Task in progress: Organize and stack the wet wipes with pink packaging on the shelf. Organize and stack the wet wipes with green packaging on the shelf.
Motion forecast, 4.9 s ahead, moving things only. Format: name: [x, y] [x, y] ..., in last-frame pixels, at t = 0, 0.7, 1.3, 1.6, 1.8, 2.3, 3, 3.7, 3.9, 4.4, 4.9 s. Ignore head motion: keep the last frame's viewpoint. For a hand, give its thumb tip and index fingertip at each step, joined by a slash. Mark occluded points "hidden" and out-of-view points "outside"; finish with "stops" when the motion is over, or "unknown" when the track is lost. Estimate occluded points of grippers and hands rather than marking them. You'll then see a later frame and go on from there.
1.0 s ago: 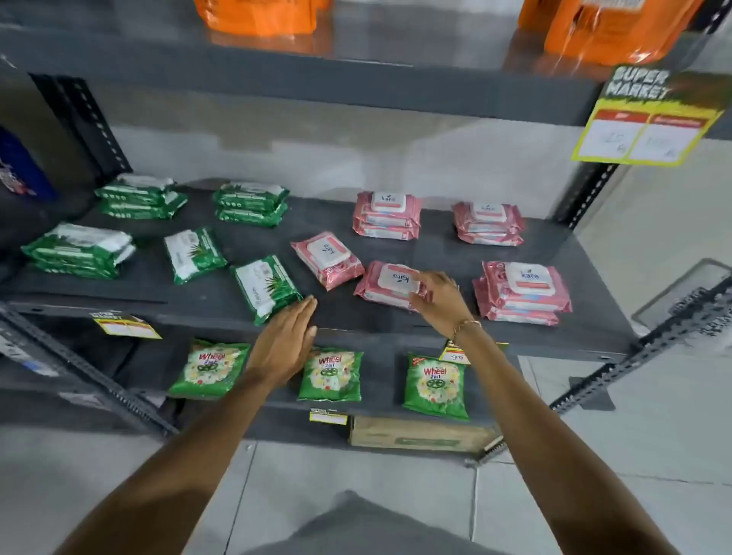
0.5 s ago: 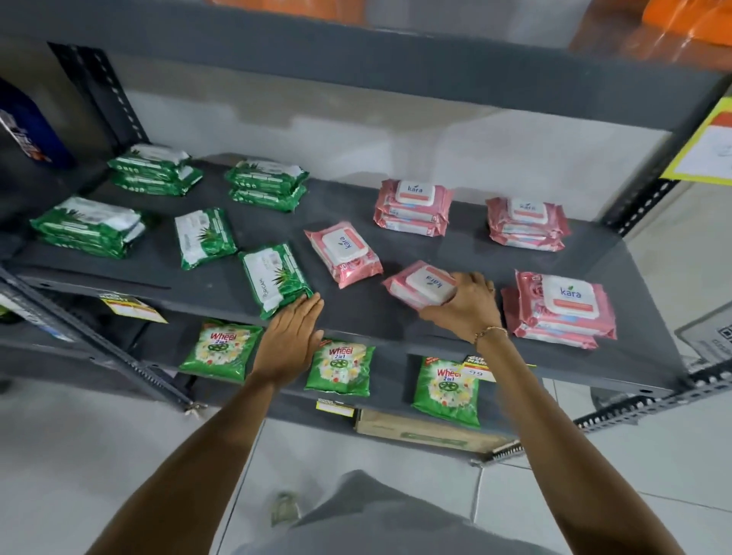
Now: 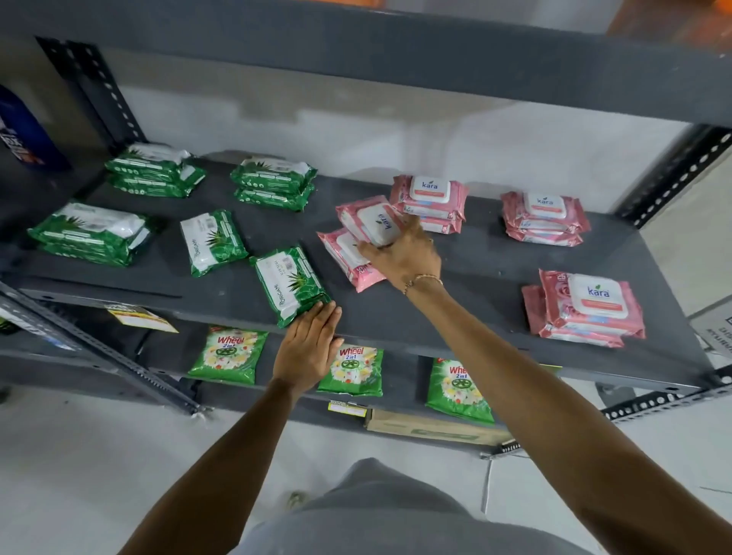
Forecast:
pink Kara wet wipes pack: [373, 223] [356, 232] [423, 269] [415, 273] [414, 271] [425, 273] stops
pink Kara wet wipes pack: [351, 260] [364, 254] [413, 300] [424, 301] [425, 299] [423, 306] [428, 306] [420, 305] stops
green wet wipes pack: [291, 284] [291, 284] [291, 284] [291, 284] [291, 284] [291, 284] [291, 284] [284, 275] [288, 275] [206, 223] [201, 223]
left hand: [339, 332]/[332, 313] [362, 243]/[346, 239] [404, 258]/[391, 256] [397, 287]/[354, 280] [398, 282]/[391, 302] [400, 255]/[406, 280] [402, 250]/[386, 261] [147, 313]/[155, 292] [142, 313]/[156, 290] [153, 308]/[156, 288] [154, 308]/[156, 287]
right hand: [359, 243]/[401, 223] [373, 227]/[372, 249] [410, 281]/[412, 295] [448, 235]/[452, 251] [433, 246]/[433, 272] [450, 267]/[450, 295] [465, 263]/[468, 301] [255, 302]/[297, 268] [264, 294]/[300, 270] [179, 240]/[217, 221] [164, 225]/[213, 211]

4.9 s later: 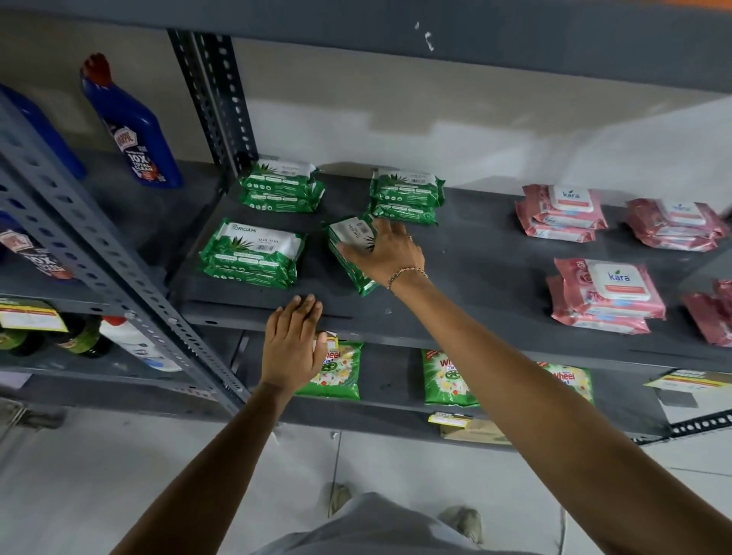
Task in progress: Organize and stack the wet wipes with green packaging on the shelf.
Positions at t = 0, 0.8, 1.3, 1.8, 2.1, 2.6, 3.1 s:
green wet wipes pack: [360, 240] [402, 265] [397, 266] [409, 271] stops
green wet wipes pack: [358, 269] [395, 293] [400, 296] [403, 300] [403, 294] [402, 295] [410, 297]
left hand: [319, 330]/[314, 307] [376, 256]/[376, 256] [368, 255]/[360, 278] [377, 250]/[369, 260] [379, 250]/[376, 258] [372, 248]/[371, 268] [423, 244]/[410, 233]
right hand: [342, 244]/[375, 228] [392, 268]/[447, 274] [415, 257]/[431, 273] [420, 278]/[429, 281] [419, 278]/[422, 276] [415, 274]/[421, 276] [589, 253]/[582, 247]

